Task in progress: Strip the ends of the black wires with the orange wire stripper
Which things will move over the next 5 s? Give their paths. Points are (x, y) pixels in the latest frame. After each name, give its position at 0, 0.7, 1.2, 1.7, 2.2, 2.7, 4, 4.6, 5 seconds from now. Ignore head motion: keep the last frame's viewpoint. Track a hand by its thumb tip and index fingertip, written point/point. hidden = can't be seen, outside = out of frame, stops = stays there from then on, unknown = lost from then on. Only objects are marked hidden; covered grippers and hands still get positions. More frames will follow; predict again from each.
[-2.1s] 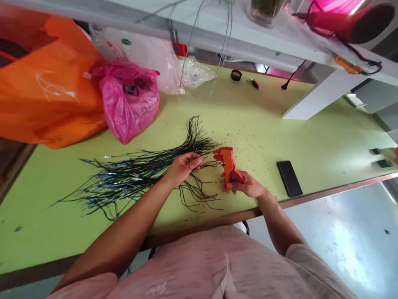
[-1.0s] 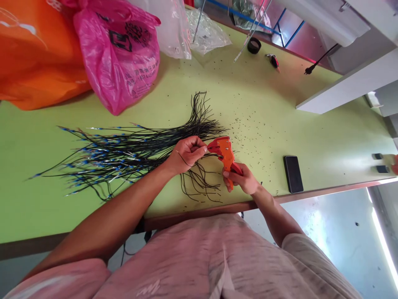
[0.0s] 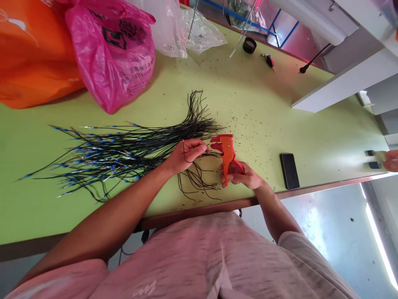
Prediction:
orange wire stripper: (228, 154) (225, 155) (224, 156) (233, 150) (241, 169) stops
black smartphone: (289, 170) (289, 170) (289, 170) (289, 170) (289, 170) (283, 165) (252, 114) stops
left hand: (209, 146)/(207, 154) (208, 151)/(203, 158) (205, 152)/(204, 159) (207, 151)/(204, 156) (203, 149)/(200, 152) (203, 149)/(200, 153) (200, 150)/(198, 155) stops
right hand: (227, 179)/(222, 172) (223, 175)/(222, 175) (223, 174)/(226, 177) (229, 167)/(229, 169) (244, 180)/(254, 162) (276, 171)/(288, 164) (247, 136)/(250, 116) (243, 137)/(250, 115) (242, 137)/(250, 114)

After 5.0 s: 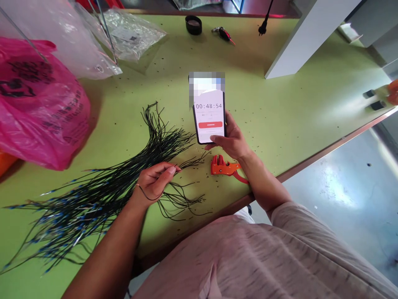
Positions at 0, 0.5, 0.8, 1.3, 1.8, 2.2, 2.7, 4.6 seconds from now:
black smartphone: (209, 110) (208, 111) (208, 111) (207, 110) (207, 111) (207, 112) (206, 112) (264, 136)
right hand: (209, 139)/(213, 107) (209, 140)/(213, 106) (209, 140)/(212, 106) (209, 140)/(212, 108) (209, 140)/(211, 109) (209, 141)/(211, 109) (209, 140)/(210, 109) (276, 136)/(275, 134)

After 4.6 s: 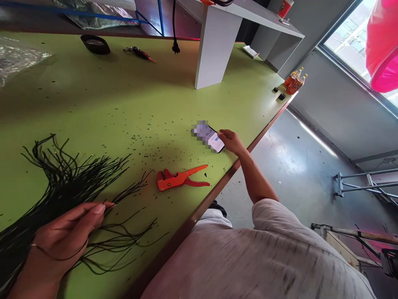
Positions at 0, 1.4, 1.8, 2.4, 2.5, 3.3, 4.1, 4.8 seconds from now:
orange wire stripper: (179, 179) (124, 149) (95, 175) (124, 157) (119, 166) (117, 185) (117, 180) (118, 182)
small bunch of black wires: hidden (100, 207) (96, 207) (90, 206) (82, 210) (57, 212) stops
right hand: (218, 133)/(218, 132) (132, 184)/(113, 178) (130, 187)/(111, 175) (129, 183)/(131, 183) (127, 191)/(130, 190) (129, 206)/(132, 206) (119, 202)/(149, 194) (136, 205)/(133, 202)

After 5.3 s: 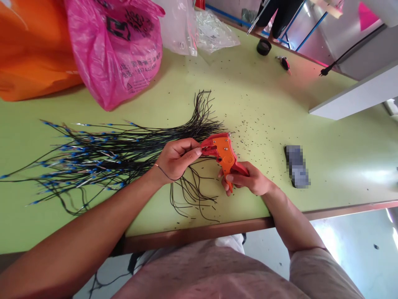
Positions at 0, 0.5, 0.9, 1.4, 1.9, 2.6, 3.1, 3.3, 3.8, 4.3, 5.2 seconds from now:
orange wire stripper: (226, 156) (227, 156) (228, 153) (267, 127) (264, 128) (264, 129) (259, 130) (256, 132) (250, 133) (247, 137) (242, 147)
small bunch of black wires: (195, 150) (195, 150) (194, 150) (202, 158) (204, 161) (206, 157) (208, 154) (211, 156) (211, 155) (201, 139) (206, 157)
left hand: (203, 152)/(198, 157) (204, 154)/(197, 159) (206, 153)/(195, 159) (208, 159)/(208, 162) (216, 222)/(226, 212) (207, 164)/(206, 163) (209, 162)/(202, 160) (209, 161)/(204, 161) (213, 158)/(211, 155) (208, 139)/(202, 141) (214, 157)/(210, 159)
right hand: (226, 179)/(222, 180) (226, 177)/(227, 182) (223, 174)/(237, 181) (253, 147)/(248, 146) (248, 149)/(244, 147) (245, 147)/(244, 145) (243, 151)/(242, 148) (241, 153)/(241, 149) (236, 157)/(235, 152) unknown

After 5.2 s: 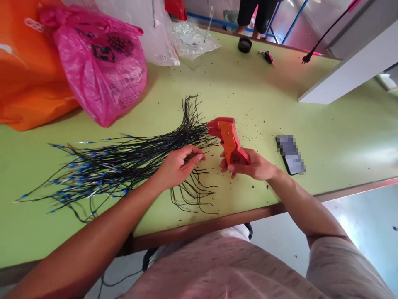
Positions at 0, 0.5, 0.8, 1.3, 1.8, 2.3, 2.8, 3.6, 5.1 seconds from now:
orange wire stripper: (229, 142) (225, 158) (223, 158) (221, 159) (222, 155) (245, 136) (243, 139) (243, 139) (231, 154)
small bunch of black wires: (198, 156) (196, 153) (195, 153) (193, 155) (192, 156) (200, 172) (210, 153) (219, 152) (203, 144)
left hand: (204, 155)/(203, 158) (204, 153)/(202, 154) (203, 154)/(200, 156) (201, 157)/(197, 158) (200, 156)/(195, 160) (202, 173)/(206, 175) (211, 153)/(213, 151) (222, 154)/(219, 152) (208, 144)/(207, 145)
right hand: (228, 170)/(222, 160) (228, 185)/(223, 178) (226, 183)/(225, 180) (220, 181)/(226, 184) (219, 177)/(233, 181) (239, 155)/(236, 153) (235, 161)/(232, 156) (234, 164)/(231, 158) (235, 177)/(220, 167)

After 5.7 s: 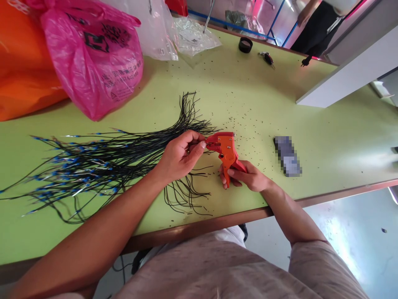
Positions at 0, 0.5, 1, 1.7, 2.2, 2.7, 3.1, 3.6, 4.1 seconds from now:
orange wire stripper: (228, 154) (229, 152) (230, 152) (239, 145) (253, 134) (250, 135) (254, 134) (247, 137) (246, 138)
small bunch of black wires: (199, 144) (199, 144) (200, 144) (199, 142) (211, 173) (213, 155) (215, 149) (210, 149) (210, 150)
left hand: (208, 145)/(204, 145) (207, 145)/(202, 146) (206, 145)/(201, 149) (206, 142)/(202, 146) (217, 174)/(216, 177) (221, 146)/(219, 155) (214, 155)/(214, 153) (207, 153)/(208, 154) (211, 153)/(213, 152)
right hand: (227, 172)/(223, 176) (226, 172)/(225, 175) (225, 173)/(228, 176) (231, 166)/(232, 168) (243, 154)/(239, 150) (240, 155)/(236, 151) (241, 157)/(237, 151) (237, 159)/(234, 153) (236, 162)/(232, 154)

